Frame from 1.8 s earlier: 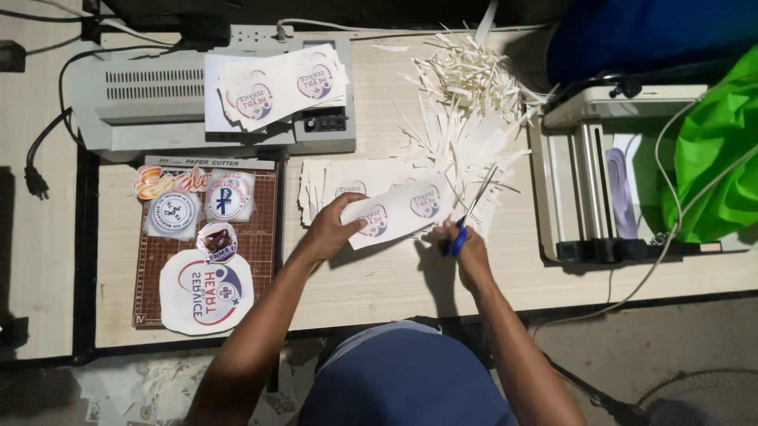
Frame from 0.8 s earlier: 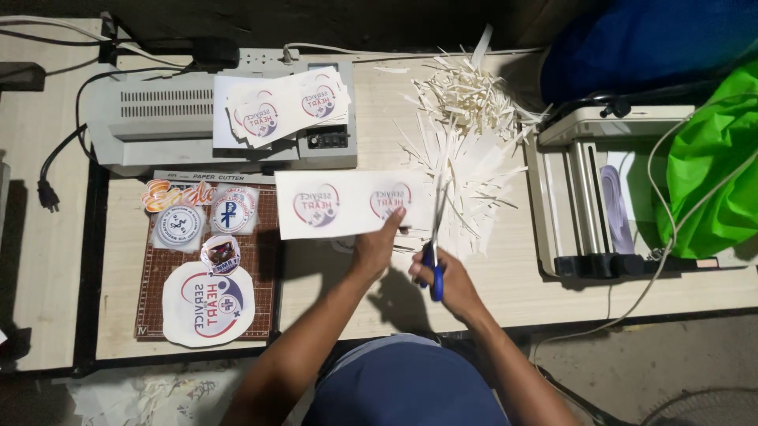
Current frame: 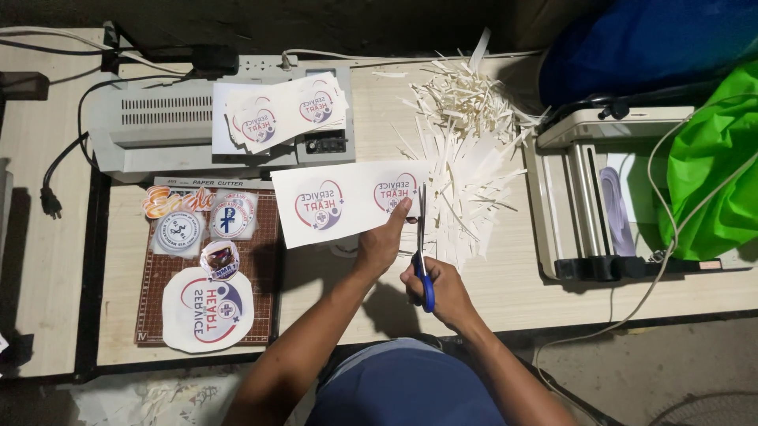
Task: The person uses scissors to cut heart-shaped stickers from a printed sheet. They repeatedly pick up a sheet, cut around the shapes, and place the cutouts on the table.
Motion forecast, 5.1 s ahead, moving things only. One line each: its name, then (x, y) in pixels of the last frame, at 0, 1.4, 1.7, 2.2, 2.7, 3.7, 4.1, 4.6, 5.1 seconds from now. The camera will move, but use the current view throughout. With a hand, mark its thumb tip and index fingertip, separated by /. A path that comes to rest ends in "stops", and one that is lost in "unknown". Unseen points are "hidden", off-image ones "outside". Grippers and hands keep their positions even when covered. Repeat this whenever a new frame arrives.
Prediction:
blue-handled scissors: (422, 256) (480, 230) (472, 225) (433, 258) (424, 254) (433, 247) (435, 244) (438, 243) (443, 232)
white sheet with two heart logos: (352, 202) (400, 194) (426, 190) (393, 150) (401, 147) (415, 159) (416, 163) (418, 168) (422, 180)
left hand: (407, 202)/(406, 195) (427, 237)/(426, 227) (429, 231)/(429, 225) (402, 200)/(397, 192) (406, 199)/(401, 187) (415, 212)/(408, 204) (419, 216)/(415, 211) (420, 223)/(418, 212) (422, 234)/(423, 220)
right hand: (403, 276)/(406, 282) (458, 241)/(451, 240) (442, 244)/(447, 245) (414, 279)/(416, 275) (406, 276)/(409, 279) (412, 265)/(418, 272) (413, 261)/(419, 269) (414, 256)/(422, 268) (420, 247)/(421, 255)

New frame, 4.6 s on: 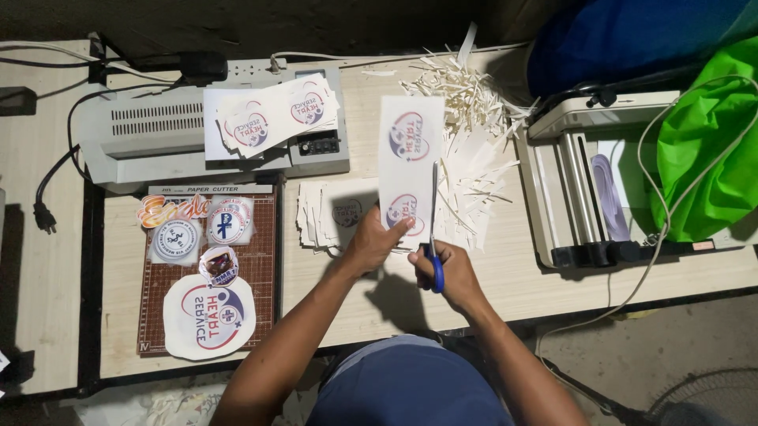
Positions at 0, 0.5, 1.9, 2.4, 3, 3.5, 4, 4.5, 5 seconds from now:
blue-handled scissors: (432, 240) (437, 230) (447, 213) (498, 195) (451, 220) (423, 258) (423, 256) (423, 254) (437, 241)
white sheet with two heart logos: (409, 168) (413, 180) (415, 204) (407, 212) (373, 214) (361, 204) (360, 202) (361, 201) (382, 205)
left hand: (413, 221)/(411, 212) (416, 232)/(416, 219) (414, 252)/(411, 234) (358, 221)/(359, 197) (412, 229)/(410, 219) (400, 209)/(400, 202) (398, 207)/(401, 201) (402, 208)/(402, 202) (417, 216)/(418, 212)
right hand: (409, 255)/(418, 266) (414, 245)/(416, 254) (425, 229)/(426, 232) (465, 214)/(472, 209) (425, 237)/(428, 236) (404, 283)/(407, 283) (403, 280)/(407, 284) (406, 273)/(412, 282) (416, 259)/(421, 270)

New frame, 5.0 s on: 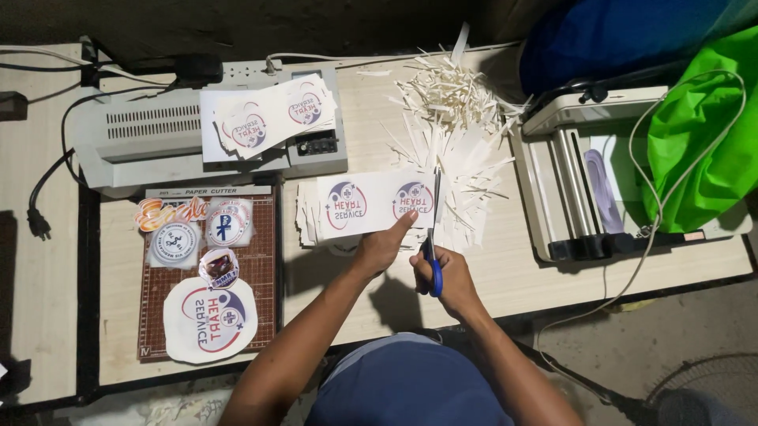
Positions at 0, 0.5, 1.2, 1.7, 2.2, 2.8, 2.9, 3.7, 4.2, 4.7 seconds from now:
blue-handled scissors: (432, 239) (463, 215) (427, 249) (421, 250) (422, 247) (427, 238) (427, 237) (438, 222) (439, 220) (451, 206)
white sheet with two heart logos: (378, 204) (386, 199) (386, 152) (388, 148) (391, 146) (403, 163) (402, 163) (413, 179) (412, 180) (423, 189)
left hand: (413, 214)/(413, 210) (402, 236)/(404, 226) (396, 200)/(392, 188) (399, 198)/(393, 184) (400, 195)/(396, 181) (408, 213)/(404, 205) (408, 213)/(404, 204) (415, 229)/(413, 223) (415, 230)/(414, 218) (421, 239)/(420, 226)
right hand: (412, 257)/(417, 268) (441, 231)/(440, 226) (407, 271)/(411, 265) (402, 274)/(405, 277) (404, 268)/(412, 278) (408, 255)/(411, 262) (407, 255)/(410, 261) (414, 235)/(417, 245) (415, 233)/(419, 248) (427, 221)/(420, 218)

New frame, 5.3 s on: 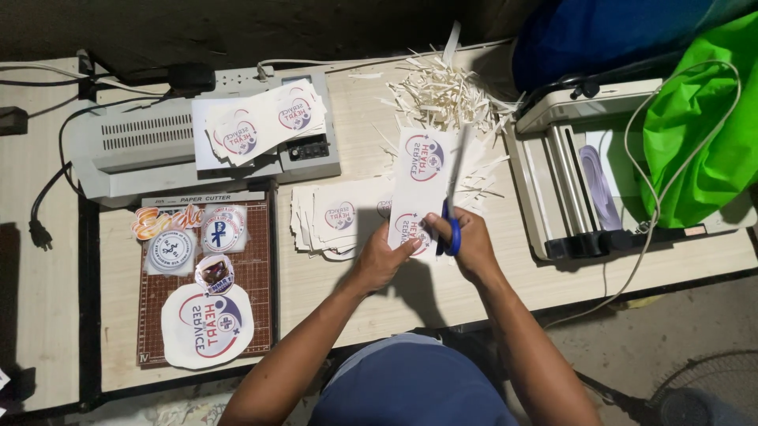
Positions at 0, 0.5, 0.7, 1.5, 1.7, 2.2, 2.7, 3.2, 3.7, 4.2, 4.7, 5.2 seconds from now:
blue-handled scissors: (450, 204) (486, 189) (469, 193) (448, 224) (448, 226) (441, 233) (442, 236) (443, 235) (459, 212) (442, 209) (404, 247) (408, 242)
white sheet with two heart logos: (422, 193) (414, 206) (389, 202) (260, 120) stops
white sheet with two heart logos: (361, 212) (361, 212) (361, 212) (361, 212) (361, 212) (361, 212) (361, 212) (357, 208) (377, 217) (355, 209) (313, 187) (319, 187)
left hand: (417, 240)/(416, 224) (373, 226)/(372, 210) (344, 205)/(341, 197) (215, 131)/(208, 128) (216, 137)/(202, 131) (326, 203)/(316, 187) (332, 211)/(313, 191) (328, 196)/(327, 190) (320, 196)/(326, 189) (407, 228)/(404, 220) (378, 191)/(374, 179) (384, 191)/(380, 180)
right hand: (429, 218)/(427, 223) (458, 202)/(459, 199) (441, 211)/(443, 212) (432, 238)/(429, 240) (432, 240)/(430, 243) (427, 248)/(424, 250) (427, 252)/(425, 254) (425, 245)/(422, 251) (433, 229)/(439, 229) (418, 225)/(424, 227) (387, 273)/(389, 268) (390, 263)/(396, 269)

